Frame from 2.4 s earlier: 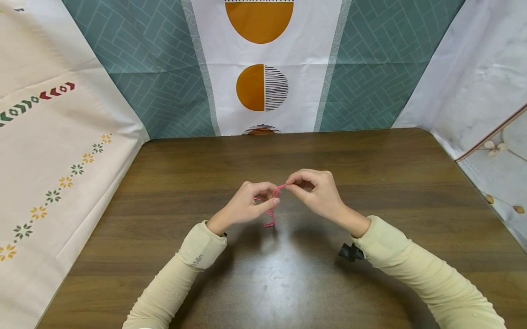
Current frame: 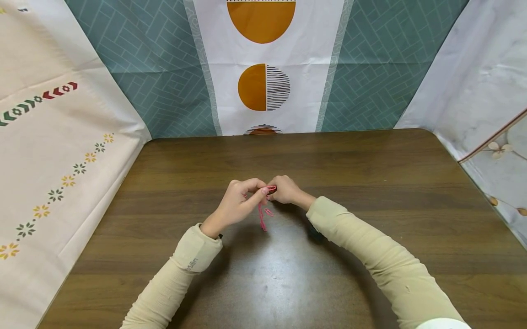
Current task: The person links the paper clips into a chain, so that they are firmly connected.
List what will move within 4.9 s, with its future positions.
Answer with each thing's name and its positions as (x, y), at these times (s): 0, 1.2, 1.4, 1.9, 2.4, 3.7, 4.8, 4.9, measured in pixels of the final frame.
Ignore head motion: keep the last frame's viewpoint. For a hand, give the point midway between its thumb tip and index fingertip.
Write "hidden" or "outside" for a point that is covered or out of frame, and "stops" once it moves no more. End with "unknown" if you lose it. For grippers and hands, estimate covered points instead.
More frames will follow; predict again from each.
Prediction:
pink paper clip: hidden hidden (275, 189) (282, 191) (287, 192) stops
left hand: (265, 194) (266, 193) (266, 194) (269, 194) (271, 193) (275, 200) stops
right hand: (265, 198) (268, 188) (272, 188) (280, 187) (285, 189) (289, 188) stops

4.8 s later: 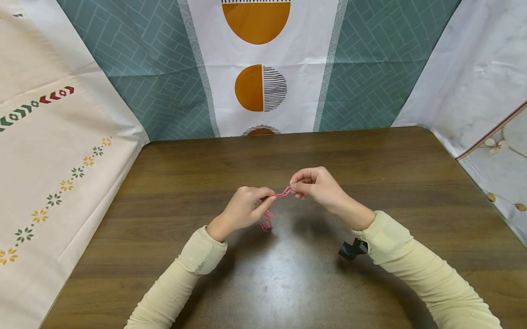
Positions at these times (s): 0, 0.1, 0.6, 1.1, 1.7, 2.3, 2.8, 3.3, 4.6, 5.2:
pink paper clip chain: (268, 216) (268, 216) (278, 212) (268, 212) (264, 214) (265, 214) stops
pink paper clip: (287, 190) (286, 190) (279, 190) (270, 188) (264, 191) (266, 192) (266, 193) (267, 193) hidden hidden
pink paper clip: hidden hidden hidden hidden hidden hidden hidden (277, 204) (276, 188) (277, 191)
left hand: (272, 200) (273, 201) (277, 198) (264, 198) (259, 199) (263, 198) (264, 197) (265, 197) stops
right hand: (288, 187) (288, 187) (280, 188) (273, 188) (265, 210) (267, 215) (270, 210) (277, 205) (278, 190) (279, 193)

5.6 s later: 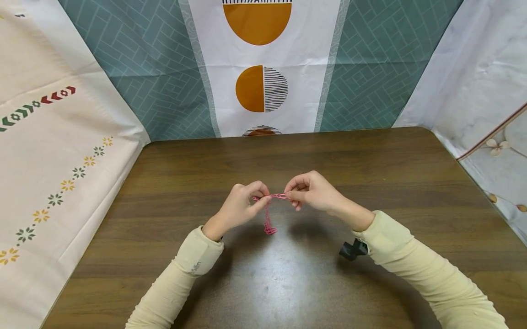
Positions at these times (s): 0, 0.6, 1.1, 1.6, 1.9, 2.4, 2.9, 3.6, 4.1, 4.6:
pink paper clip chain: (268, 216) (268, 217) (271, 216) (264, 216) (260, 217) (257, 217) (259, 219) stops
pink paper clip: (282, 196) (279, 195) (276, 193) (269, 191) (263, 191) (261, 192) (262, 194) (264, 194) (267, 194) (269, 194)
left hand: (266, 198) (273, 201) (272, 201) (262, 199) (256, 200) (254, 200) (257, 201) (258, 202) (262, 201) (263, 201)
right hand: (283, 196) (280, 195) (277, 192) (271, 188) (260, 194) (257, 197) (255, 199) (261, 201) (268, 201) (275, 198)

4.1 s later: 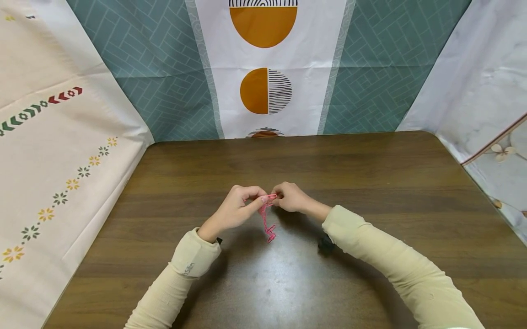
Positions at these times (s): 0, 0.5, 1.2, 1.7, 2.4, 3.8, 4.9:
pink paper clip: (271, 203) (279, 202) (284, 206) (283, 203) (289, 195) (269, 190) (259, 192)
right hand: (271, 203) (279, 200) (286, 202) (285, 199) (291, 192) (268, 184) (251, 198)

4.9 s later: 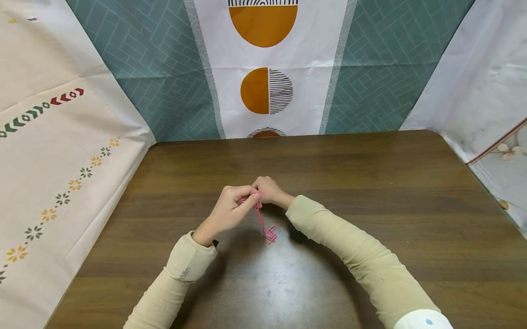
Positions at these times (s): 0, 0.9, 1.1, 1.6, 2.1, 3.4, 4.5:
pink paper clip: hidden hidden hidden hidden (270, 191) (282, 190) (276, 192)
right hand: (251, 198) (251, 196) (252, 198) (260, 199) (266, 197) (286, 196) (281, 196)

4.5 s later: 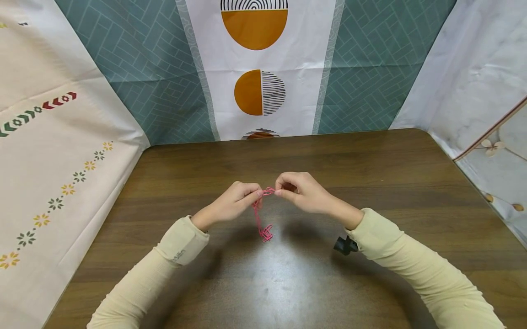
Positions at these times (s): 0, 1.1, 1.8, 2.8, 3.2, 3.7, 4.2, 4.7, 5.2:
pink paper clip chain: (259, 220) (257, 221) (257, 220) (248, 226) (249, 227) (248, 230) (255, 227) (260, 224) (266, 223)
pink paper clip: (270, 190) (274, 193) (270, 193) (260, 193) stops
right hand: (275, 194) (277, 194) (273, 192) (267, 225) (268, 229) (271, 216) (275, 202) (282, 192) (280, 192)

